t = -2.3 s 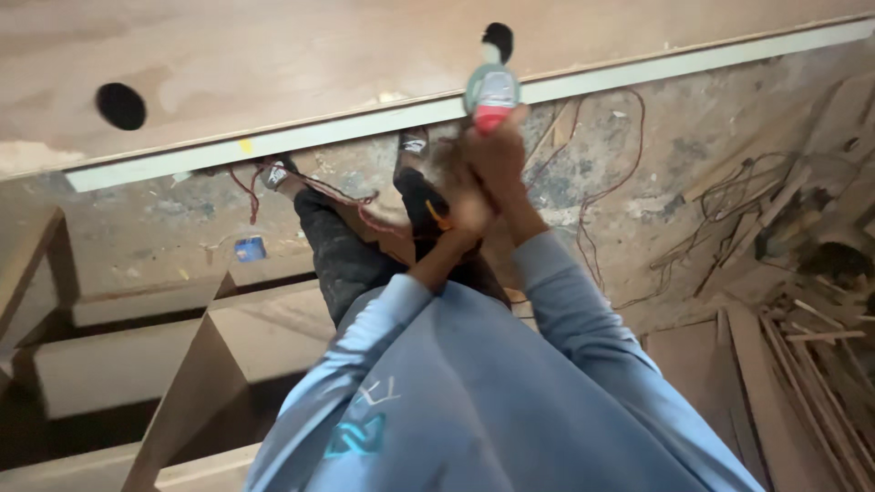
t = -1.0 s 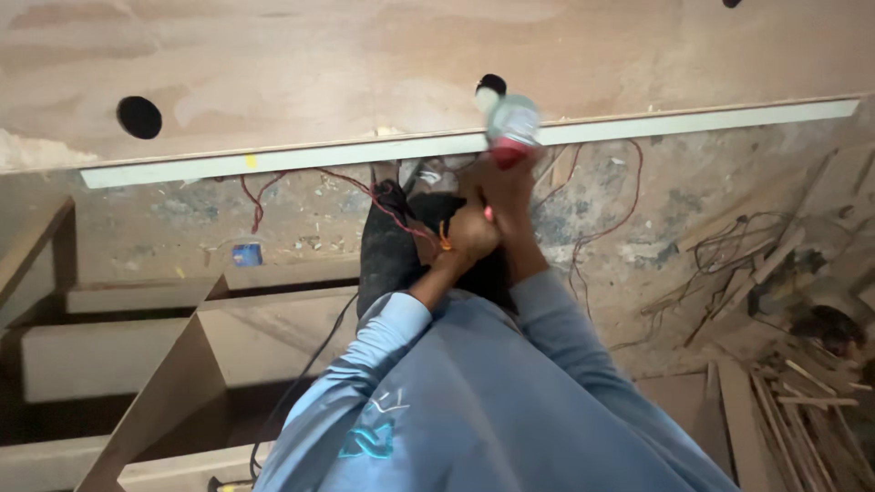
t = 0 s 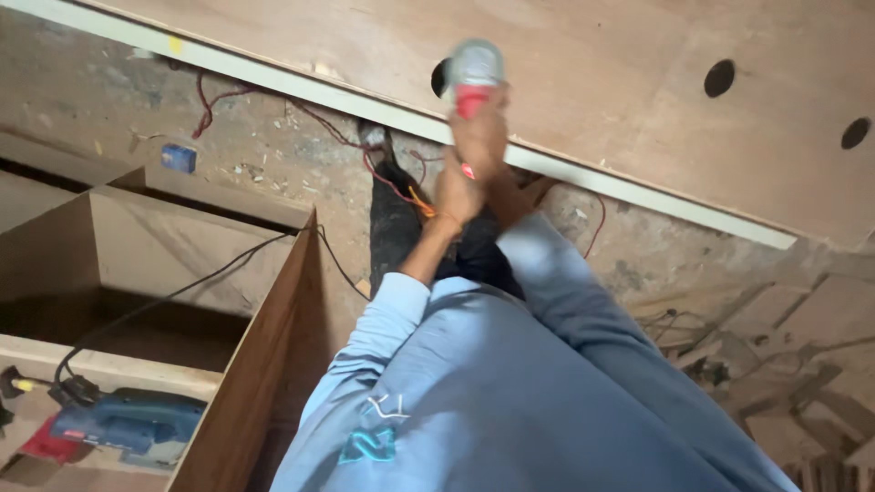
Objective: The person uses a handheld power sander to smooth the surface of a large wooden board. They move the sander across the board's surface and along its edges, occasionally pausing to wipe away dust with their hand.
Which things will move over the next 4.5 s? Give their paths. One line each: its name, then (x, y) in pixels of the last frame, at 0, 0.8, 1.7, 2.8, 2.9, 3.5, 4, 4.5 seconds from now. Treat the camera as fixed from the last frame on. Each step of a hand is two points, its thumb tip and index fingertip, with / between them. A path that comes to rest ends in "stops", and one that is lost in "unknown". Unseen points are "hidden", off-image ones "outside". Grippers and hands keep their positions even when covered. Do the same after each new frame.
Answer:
red and black handheld disc sander: (472, 105) (492, 125) (438, 131) (536, 162) (474, 163) (502, 179) (479, 177) (587, 204)
left hand: (488, 186)/(455, 159) (503, 189)/(476, 170) (485, 190)/(468, 179) (518, 218)/(497, 180) (481, 222)/(458, 191) (483, 237)/(467, 203) (475, 236)/(457, 214) (547, 248)/(535, 219)
right hand: (454, 118)/(497, 91) (473, 131)/(517, 109) (433, 138)/(467, 96) (512, 160)/(559, 156) (471, 166)/(517, 154) (483, 178)/(527, 172) (461, 176)/(507, 163) (548, 201)/(593, 198)

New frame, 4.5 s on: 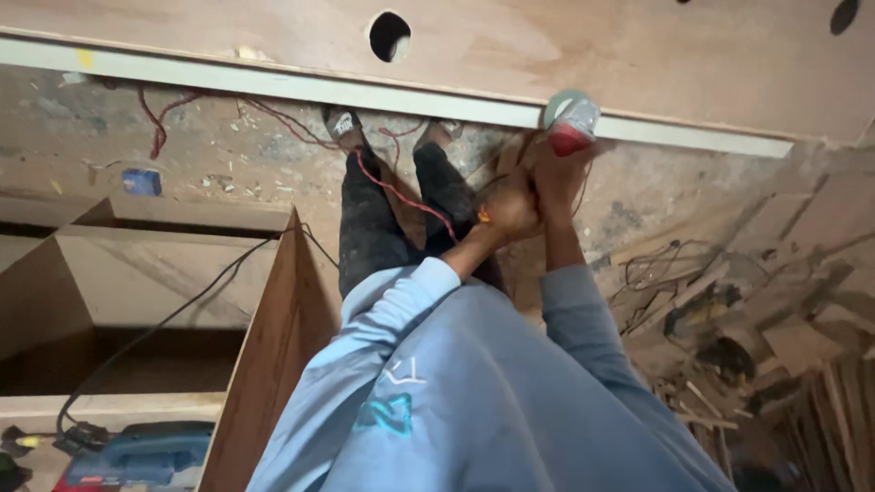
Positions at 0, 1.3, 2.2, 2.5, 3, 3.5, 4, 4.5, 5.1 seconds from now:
red and black handheld disc sander: (565, 144) (681, 174) (700, 177) (680, 157) (686, 166) (685, 177) (507, 128) (643, 150) (590, 139)
left hand: (530, 198)/(513, 171) (505, 142)/(477, 86) (367, 107)/(314, 59) (363, 118)/(317, 70) (380, 121)/(342, 71) (485, 136)/(459, 103) (531, 193)/(493, 179) (620, 209)/(593, 185) (598, 208)/(559, 191)
right hand: (522, 148)/(570, 135) (666, 163)/(703, 159) (691, 164)/(704, 148) (666, 148)/(713, 135) (678, 154)/(724, 148) (677, 163)/(715, 165) (495, 139)/(550, 108) (629, 147)/(680, 142) (573, 147)/(620, 127)

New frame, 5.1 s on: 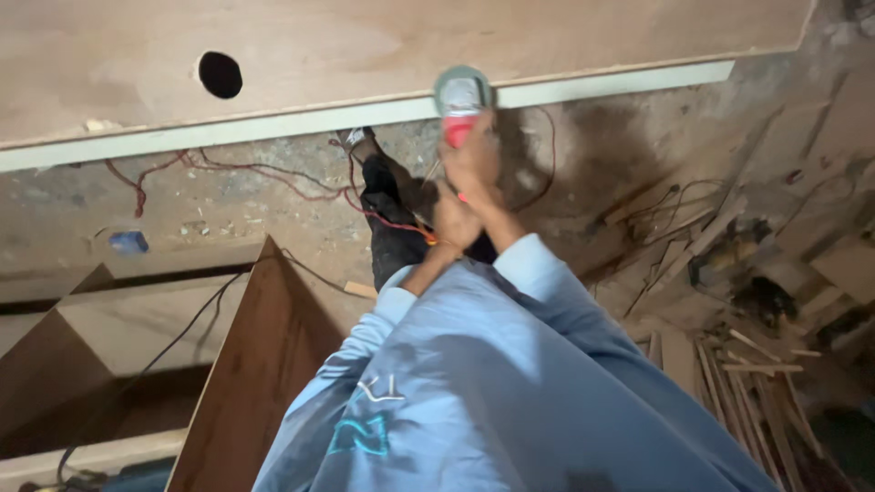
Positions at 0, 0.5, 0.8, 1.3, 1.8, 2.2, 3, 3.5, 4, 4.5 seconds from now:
red and black handheld disc sander: (461, 133) (592, 120) (669, 118) (618, 146) (436, 134) (524, 129) (684, 108) (566, 123) (678, 109) (799, 97)
left hand: (487, 200)/(451, 190) (603, 184)/(562, 168) (612, 160)/(598, 132) (523, 140)/(503, 91) (484, 186)/(444, 173) (556, 184)/(511, 162) (688, 170)/(646, 144) (599, 182)/(569, 155) (694, 167)/(644, 145) (782, 161)/(743, 135)
right hand: (444, 145)/(485, 115) (576, 125)/(628, 107) (650, 111)/(708, 108) (608, 133)/(659, 122) (432, 148)/(469, 106) (509, 138)/(554, 102) (671, 114)/(726, 95) (560, 129)/(602, 95) (661, 114)/(721, 89) (782, 95)/(847, 78)

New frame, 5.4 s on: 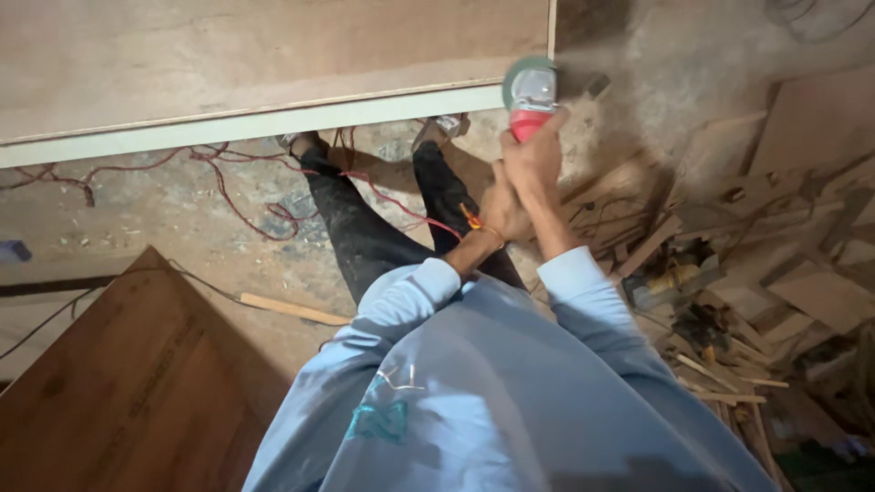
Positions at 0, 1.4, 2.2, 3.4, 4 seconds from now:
red and black handheld disc sander: (528, 128) (507, 135) (681, 168) outside outside
red twisted power cord: (386, 198) (386, 198) (386, 198) (598, 164) (540, 283)
left hand: (544, 196)/(501, 164) (529, 196)/(497, 162) (514, 131)/(484, 80) (580, 127)/(557, 111) (661, 228)/(642, 244)
right hand: (508, 133)/(561, 108) (491, 146)/(543, 115) (684, 149)/(721, 144) outside (652, 18)/outside

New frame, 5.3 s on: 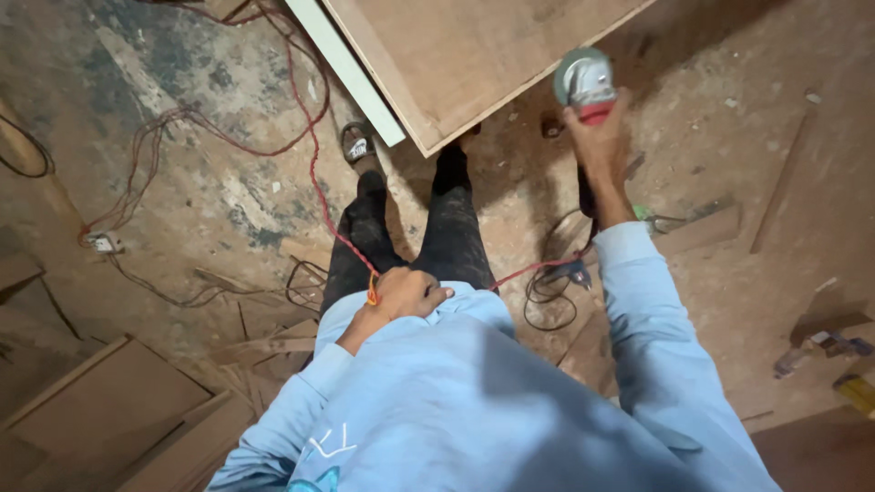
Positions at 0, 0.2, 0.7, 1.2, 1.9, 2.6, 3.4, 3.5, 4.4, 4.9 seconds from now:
red and black handheld disc sander: (592, 115) (552, 145) (633, 79) (546, 125) (650, 55) (688, 29) (689, 11) outside (728, 2) (641, 27)
red twisted power cord: (349, 246) (358, 242) (386, 233) (420, 220) (432, 212) (446, 208) (451, 202) (450, 200) (451, 199) (436, 211)
left hand: (449, 290)/(429, 297) (456, 287)/(437, 294) (478, 280)/(460, 290) (508, 272)/(488, 280) (520, 259)/(502, 269) (531, 252)/(513, 261) (538, 240)/(519, 250) (537, 243)/(518, 253) (539, 241)/(517, 253) (524, 251)/(505, 261)
right hand: (561, 109)/(608, 88) (525, 139)/(565, 112) (603, 78)/(652, 53) (531, 130)/(563, 88) (623, 52)/(677, 22) (662, 25)/(714, 4) (666, 1)/outside outside outside (608, 28)/outside

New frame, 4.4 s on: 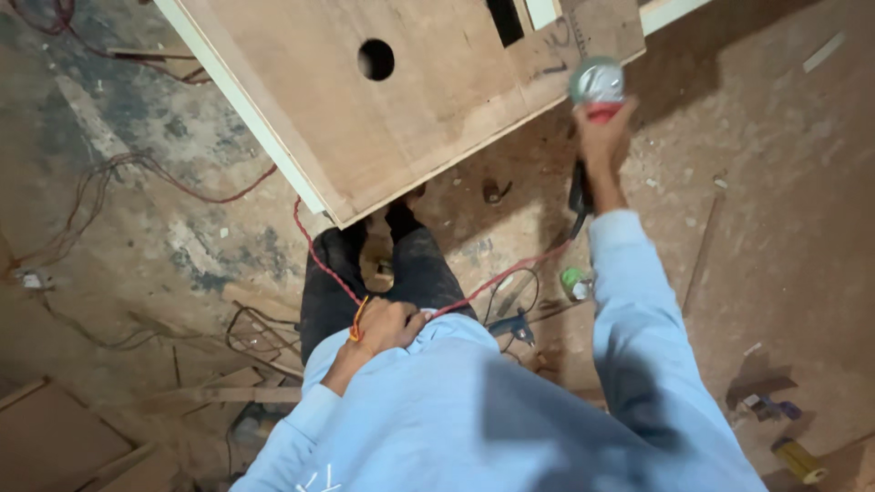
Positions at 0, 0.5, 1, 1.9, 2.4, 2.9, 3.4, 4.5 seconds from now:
red and black handheld disc sander: (599, 116) (525, 131) (588, 110) (585, 108) (561, 103) (597, 115) (655, 170) (571, 110)
red twisted power cord: (335, 277) (330, 286) (364, 274) (359, 266) (362, 273) (358, 271) (343, 251) (352, 249)
left hand: (430, 314)/(413, 323) (420, 321)/(405, 328) (463, 298)/(448, 307) (454, 294)/(440, 305) (457, 293)/(441, 306) (451, 290)/(437, 301) (442, 284)/(428, 285) (448, 281)/(433, 287)
right hand: (572, 108)/(622, 95) (498, 129)/(538, 104) (560, 110)/(603, 89) (553, 112)/(596, 89) (537, 99)/(580, 69) (570, 106)/(607, 91) (706, 138)/(656, 128) (547, 103)/(586, 83)

